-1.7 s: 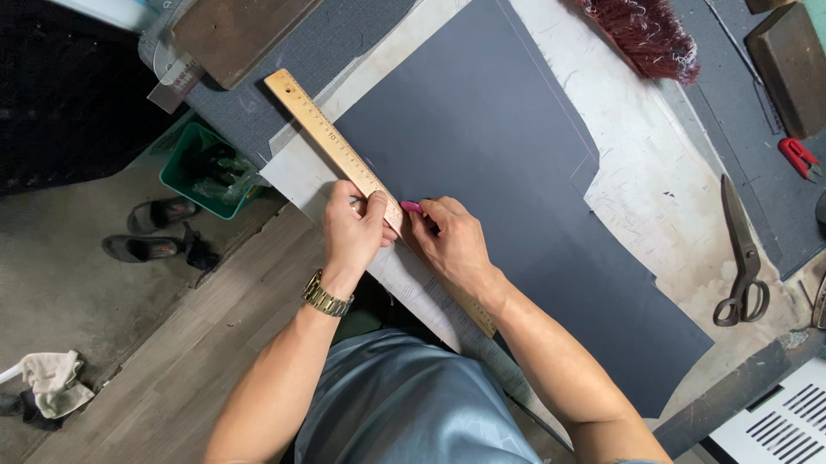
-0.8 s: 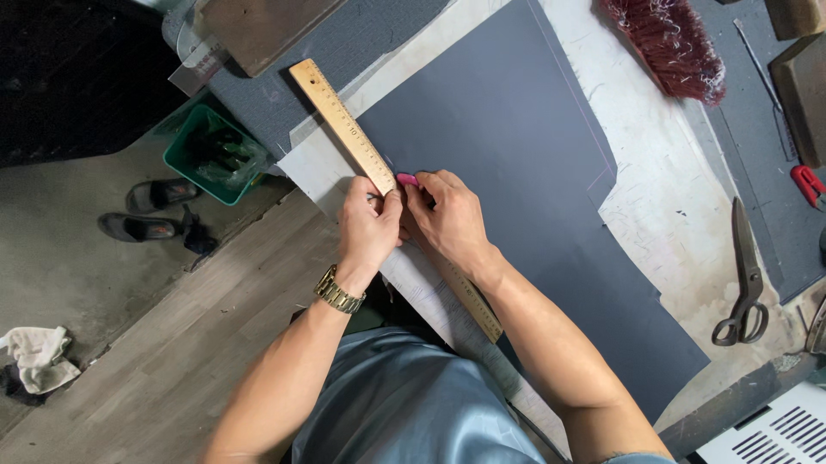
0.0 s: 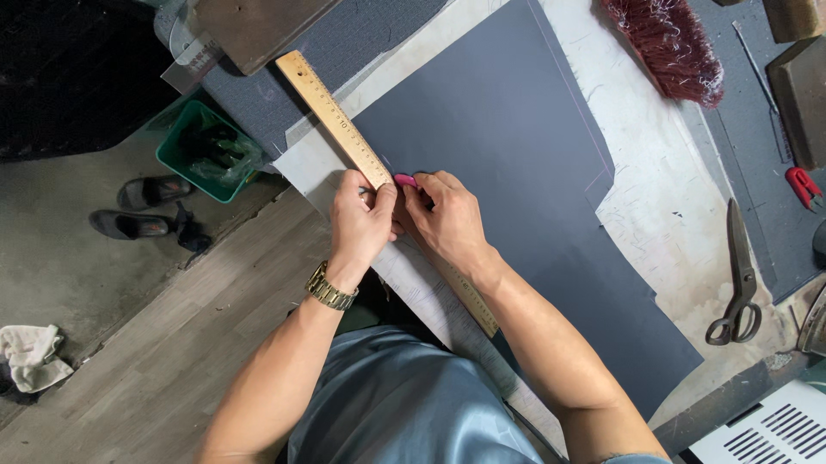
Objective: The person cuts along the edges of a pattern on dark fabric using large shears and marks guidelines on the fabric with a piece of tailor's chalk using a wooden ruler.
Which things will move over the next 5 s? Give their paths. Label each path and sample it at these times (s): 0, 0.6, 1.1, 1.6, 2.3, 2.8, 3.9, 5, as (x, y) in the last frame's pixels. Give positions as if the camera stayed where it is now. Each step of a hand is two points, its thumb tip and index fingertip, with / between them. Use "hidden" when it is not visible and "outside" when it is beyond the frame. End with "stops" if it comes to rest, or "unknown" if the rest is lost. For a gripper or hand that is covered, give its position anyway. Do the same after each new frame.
wooden ruler: (390, 196) (389, 196) (296, 218) (326, 215) (335, 298) (418, 404) (471, 447) (435, 319)
pink tailor's chalk: (405, 180) (361, 122) (537, 166) (519, 336) (502, 408) (523, 439) outside (584, 437)
left hand: (385, 184)/(381, 188) (379, 189)/(376, 187) (299, 215)/(304, 232) (319, 209)/(327, 217) (325, 278)/(324, 276) (432, 437)/(418, 409) outside/(464, 444) (441, 329)/(433, 318)
right hand: (409, 190)/(413, 186) (359, 133)/(368, 130) (532, 174)/(531, 174) (519, 338)/(519, 335) (496, 418)/(496, 415) (521, 447)/(525, 441) outside (580, 438)/(578, 428)

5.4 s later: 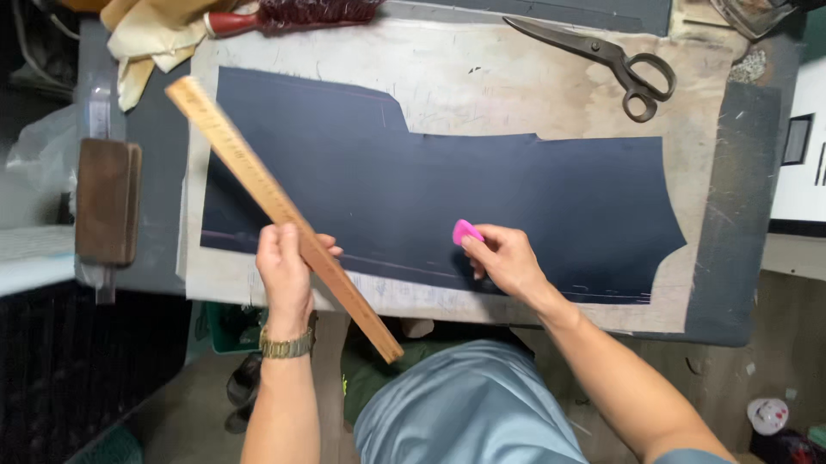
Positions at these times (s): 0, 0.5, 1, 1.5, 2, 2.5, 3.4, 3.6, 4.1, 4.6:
wooden ruler: (289, 223) (352, 187) (376, 173) (376, 166) (375, 163) (374, 164) (374, 163) (374, 162) (375, 165) (333, 163)
pink tailor's chalk: (466, 233) (423, 188) (415, 138) (409, 105) (401, 91) (388, 90) (382, 83) (381, 84) (389, 146) (454, 166)
left hand: (280, 224)/(294, 229) (348, 185)/(344, 173) (372, 173)/(368, 155) (372, 171)/(369, 156) (374, 170)/(367, 157) (373, 171)/(366, 159) (373, 169)/(368, 158) (374, 169)/(367, 158) (373, 171)/(368, 156) (336, 165)/(335, 166)
right hand: (465, 239)/(463, 248) (412, 190)/(405, 185) (414, 139)/(408, 134) (407, 106)/(410, 101) (400, 88)/(395, 98) (387, 89)/(391, 106) (377, 78)/(380, 96) (376, 81)/(380, 95) (386, 145)/(388, 153) (454, 167)/(455, 172)

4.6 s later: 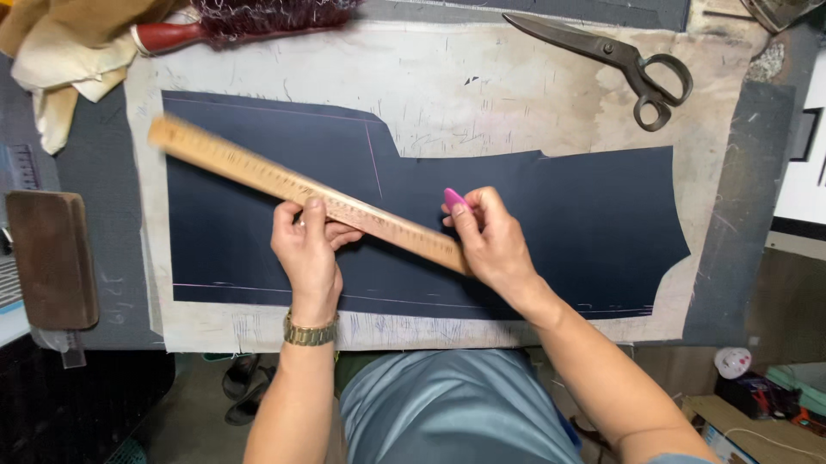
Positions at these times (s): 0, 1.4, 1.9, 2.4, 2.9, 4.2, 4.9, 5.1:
wooden ruler: (315, 200) (275, 158) (276, 160) (276, 157) (277, 156) (275, 156) (263, 154) (261, 154)
pink tailor's chalk: (456, 201) (378, 94) (379, 90) (379, 92) (379, 90) (377, 91) (363, 120) (356, 135)
left hand: (319, 203)/(317, 200) (298, 156)/(284, 169) stops
right hand: (456, 203)/(457, 207) (380, 102)/(381, 110) (380, 98)/(381, 108) (382, 98)/(383, 108) (379, 99)/(380, 108) (380, 100)/(381, 108) (364, 125)/(360, 124) (357, 137)/(349, 134)

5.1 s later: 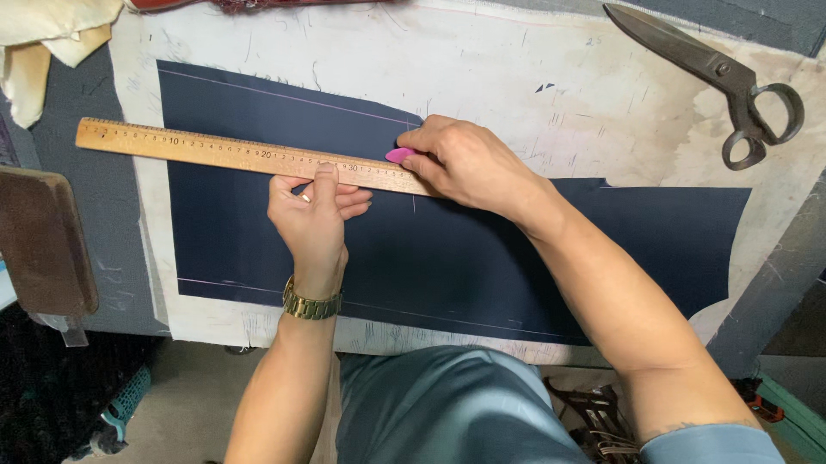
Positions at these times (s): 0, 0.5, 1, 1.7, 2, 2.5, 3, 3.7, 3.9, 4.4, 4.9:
wooden ruler: (287, 162) (287, 162) (280, 171) (385, 249) (400, 225) (396, 216) stops
pink tailor's chalk: (401, 155) (390, 155) (605, 183) (568, 258) (528, 250) (494, 225) (473, 200) (470, 199) (471, 199) (470, 197) (471, 193)
left hand: (327, 165)/(311, 174) (327, 164)/(314, 173) (326, 179)/(314, 185) (385, 273)/(372, 246) (401, 250)/(393, 225) (397, 248)/(391, 221) stops
right hand: (404, 160)/(393, 150) (398, 161)/(387, 155) (598, 191)/(586, 187) (571, 259)/(567, 252) (534, 251)/(529, 244) (499, 228)/(500, 217) (477, 203)/(480, 192) (474, 203)/(477, 190) (476, 202)/(481, 190) (474, 201)/(479, 187) (475, 196)/(481, 182)

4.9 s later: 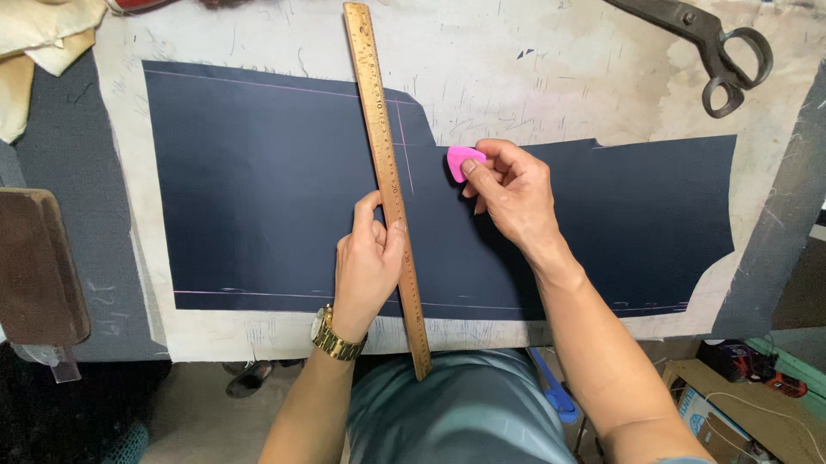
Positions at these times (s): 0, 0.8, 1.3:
pink tailor's chalk: (465, 162) (453, 143) (405, 103)
right hand: (469, 164)/(473, 151) (459, 145)/(462, 136) (404, 105)/(411, 118)

